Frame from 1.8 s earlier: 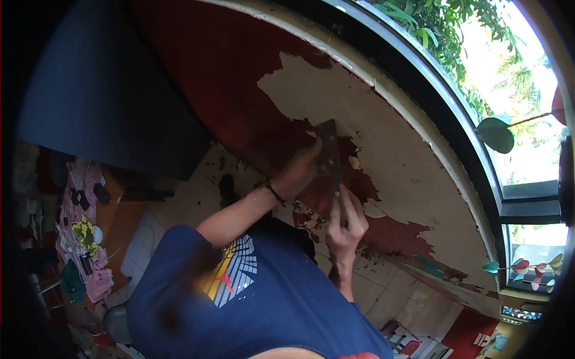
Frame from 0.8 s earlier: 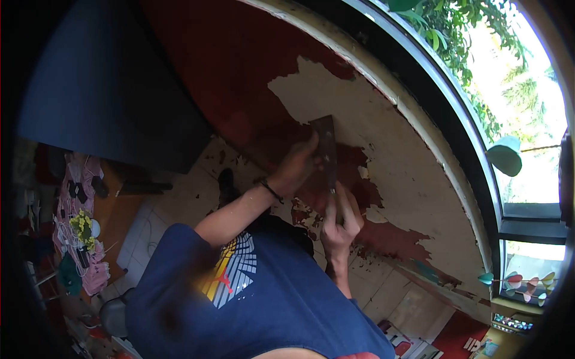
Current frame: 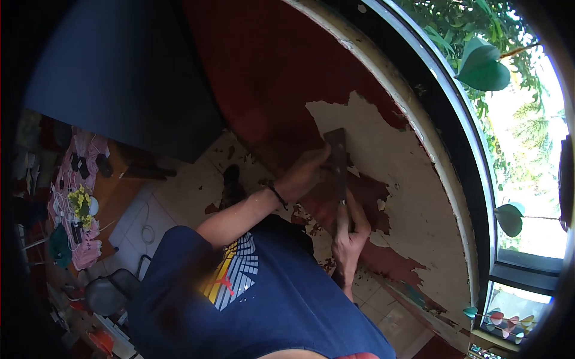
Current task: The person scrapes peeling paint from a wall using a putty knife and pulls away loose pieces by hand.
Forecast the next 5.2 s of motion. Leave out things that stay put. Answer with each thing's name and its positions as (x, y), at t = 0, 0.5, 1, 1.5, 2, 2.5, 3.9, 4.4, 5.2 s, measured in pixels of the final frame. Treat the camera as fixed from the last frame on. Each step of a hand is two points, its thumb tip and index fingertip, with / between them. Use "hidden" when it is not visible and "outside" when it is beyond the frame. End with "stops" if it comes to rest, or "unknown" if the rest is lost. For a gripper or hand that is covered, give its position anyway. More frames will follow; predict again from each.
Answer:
metal putty knife: (340, 175) (330, 166) (333, 166) (334, 162) (312, 146) (321, 161) (313, 154) stops
left hand: (327, 145)/(343, 155) (315, 136)/(330, 143) (321, 145)/(333, 159) (324, 152)/(336, 161) (302, 137)/(315, 148) (312, 151)/(322, 161) (304, 137)/(319, 149) (306, 129)/(317, 141) (305, 128)/(316, 140)
right hand: (344, 208)/(348, 190) (335, 197)/(340, 178) (340, 201)/(343, 183) (338, 192)/(340, 175) (316, 175)/(318, 159) (325, 189)/(327, 174) (318, 182)/(323, 163) (317, 182)/(316, 166) (315, 175)/(314, 165)

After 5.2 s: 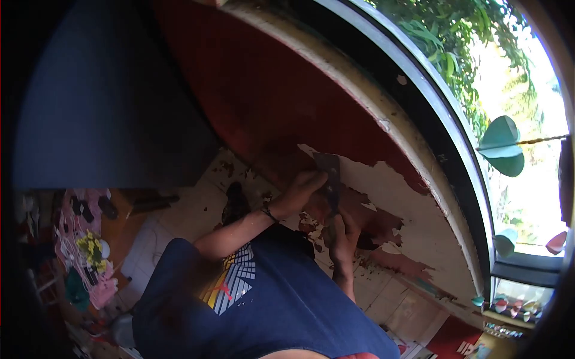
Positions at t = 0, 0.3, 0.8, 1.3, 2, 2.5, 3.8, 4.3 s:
metal putty knife: (332, 192) (330, 200) (381, 234) (392, 230) (393, 234) (396, 231) (391, 227) (391, 224)
left hand: (324, 174)/(334, 183) (326, 180)/(338, 186) (390, 211)/(394, 217) (403, 211)/(407, 213) (404, 208)/(406, 215) (407, 203)/(413, 208) (397, 192)/(400, 200) (395, 184)/(401, 189)
right hand: (336, 216)/(333, 203) (330, 227)/(330, 211) (378, 256)/(372, 236) (387, 254)/(381, 229) (389, 258)/(383, 233) (390, 253)/(384, 228) (388, 248)/(380, 225) (389, 243)/(382, 218)

